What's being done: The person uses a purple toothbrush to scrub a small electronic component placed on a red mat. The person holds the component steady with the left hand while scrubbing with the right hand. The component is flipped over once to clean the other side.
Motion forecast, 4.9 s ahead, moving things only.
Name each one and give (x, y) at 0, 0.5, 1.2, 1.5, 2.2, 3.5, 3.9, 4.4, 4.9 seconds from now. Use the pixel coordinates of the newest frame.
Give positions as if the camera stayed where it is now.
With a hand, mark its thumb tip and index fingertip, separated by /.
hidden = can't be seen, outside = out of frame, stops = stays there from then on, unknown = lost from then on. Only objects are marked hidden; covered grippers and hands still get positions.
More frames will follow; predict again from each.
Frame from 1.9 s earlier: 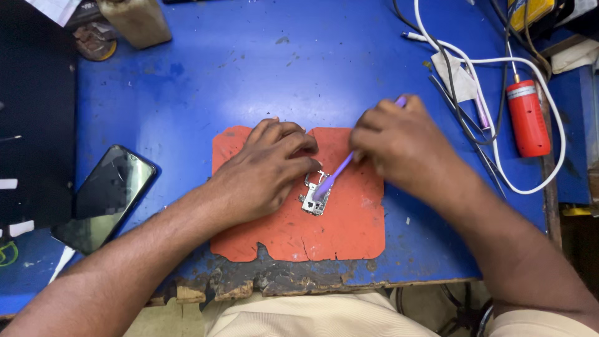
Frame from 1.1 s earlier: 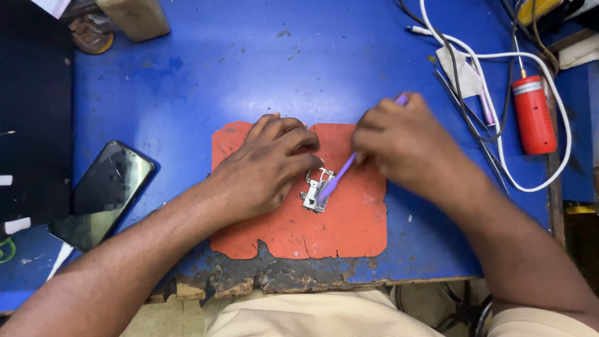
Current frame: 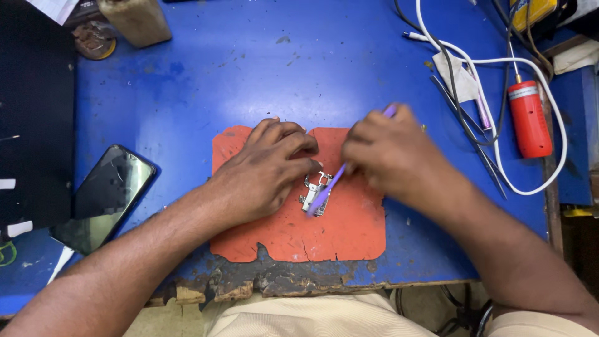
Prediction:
purple toothbrush: (345, 168) (355, 151) (355, 152) (356, 149) (347, 162) (346, 166) (353, 156) (342, 170) (358, 149)
right hand: (368, 163)/(353, 162) (363, 151)/(356, 154) (363, 152)/(356, 155) (362, 150)/(357, 153) (366, 167)/(354, 163) (369, 156)/(357, 158) (366, 155)/(354, 159) (364, 160)/(354, 164) (365, 149)/(363, 152)

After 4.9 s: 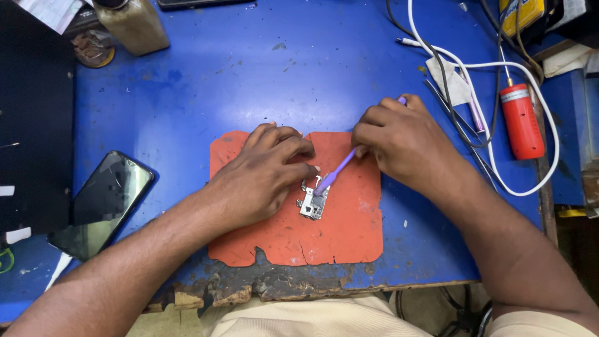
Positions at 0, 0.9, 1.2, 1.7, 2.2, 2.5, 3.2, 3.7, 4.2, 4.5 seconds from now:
purple toothbrush: (354, 152) (350, 158) (347, 161) (337, 174) (344, 164) (346, 162) (340, 169) (345, 160) (348, 157) (349, 155)
right hand: (361, 152)/(359, 155) (360, 159)/(348, 160) (359, 162)/(348, 161) (359, 167)/(346, 168) (357, 159)/(347, 161) (360, 158)/(351, 157) (358, 165)/(347, 164) (360, 158)/(351, 160) stops

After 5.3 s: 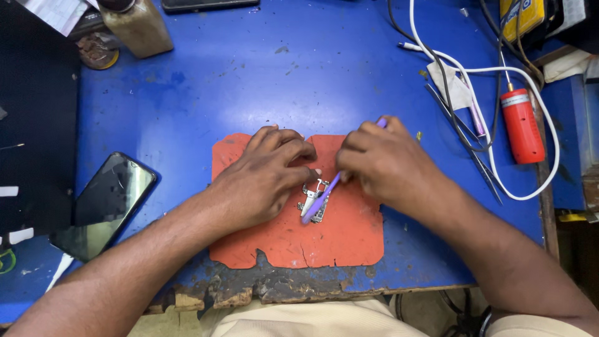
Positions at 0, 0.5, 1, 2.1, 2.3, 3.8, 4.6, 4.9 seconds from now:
purple toothbrush: (339, 176) (354, 155) (337, 179) (353, 156) (337, 180) (339, 181) (354, 153) (354, 152)
right hand: (360, 167)/(348, 168) (359, 159)/(355, 161) (359, 171)/(345, 169) (358, 167)/(352, 165) (355, 167)/(348, 166) (357, 171)/(348, 171) (358, 154)/(357, 158) (359, 151)/(355, 155)

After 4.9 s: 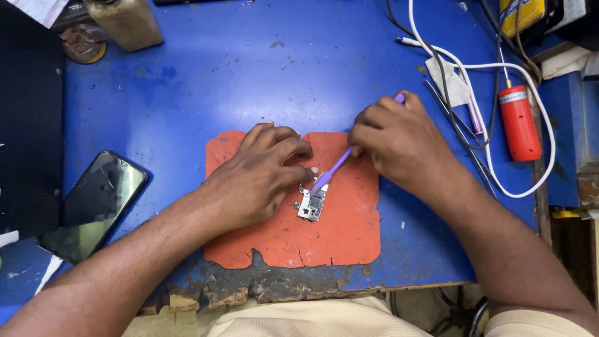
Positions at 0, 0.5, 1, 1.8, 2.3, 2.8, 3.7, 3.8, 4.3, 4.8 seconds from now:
purple toothbrush: (351, 150) (338, 170) (344, 160) (351, 152) (336, 172) (349, 153) (350, 151) (337, 170) (350, 152) (336, 174)
right hand: (356, 149)/(352, 153) (359, 169)/(349, 169) (362, 153)/(351, 155) (359, 150)/(354, 156) (355, 162)/(348, 166) (359, 157)/(352, 157) (360, 152)/(354, 157) (358, 160)/(350, 165) (357, 154)/(355, 156) (354, 162)/(350, 167)

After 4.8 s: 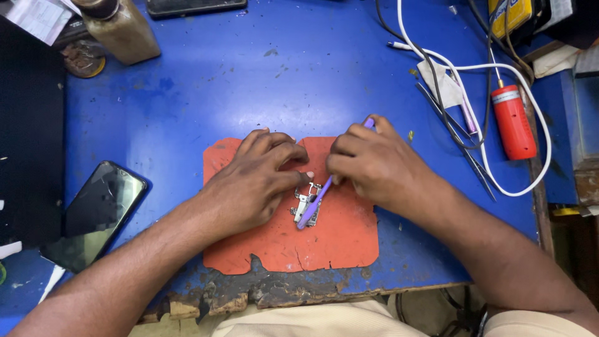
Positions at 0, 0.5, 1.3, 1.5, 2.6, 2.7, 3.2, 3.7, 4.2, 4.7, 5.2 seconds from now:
purple toothbrush: (332, 178) (346, 159) (332, 179) (345, 160) (335, 174) (348, 156) (332, 177) (345, 157) (338, 169) (339, 164) (345, 159)

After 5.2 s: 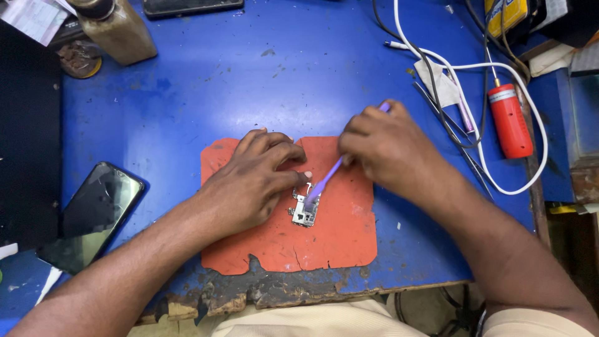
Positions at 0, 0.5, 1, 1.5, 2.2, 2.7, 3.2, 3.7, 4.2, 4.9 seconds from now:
purple toothbrush: (343, 159) (333, 170) (340, 160) (340, 163) (343, 156) (329, 177) (340, 159) (336, 166) (333, 169) (330, 174)

